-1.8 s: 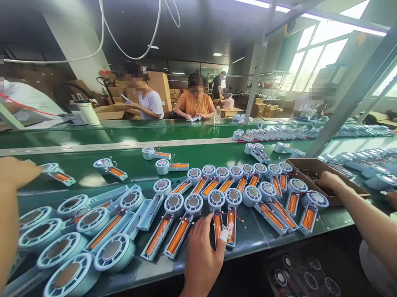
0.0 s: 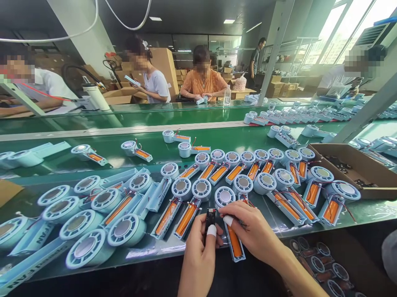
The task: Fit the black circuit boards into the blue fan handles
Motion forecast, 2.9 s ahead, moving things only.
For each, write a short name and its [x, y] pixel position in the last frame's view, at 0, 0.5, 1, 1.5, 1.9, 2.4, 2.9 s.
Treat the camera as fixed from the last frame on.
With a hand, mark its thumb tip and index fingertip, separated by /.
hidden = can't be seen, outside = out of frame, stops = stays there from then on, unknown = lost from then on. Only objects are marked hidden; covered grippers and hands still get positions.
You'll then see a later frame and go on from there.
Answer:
left hand: [214, 225]/[215, 219] [222, 219]/[222, 220] [213, 222]/[214, 221] [216, 228]/[222, 225] [214, 230]/[222, 222] [212, 231]/[220, 226] [212, 231]/[219, 224]
right hand: [231, 218]/[218, 214] [231, 225]/[215, 214] [228, 223]/[218, 224] [229, 218]/[220, 221] [230, 220]/[219, 223] stops

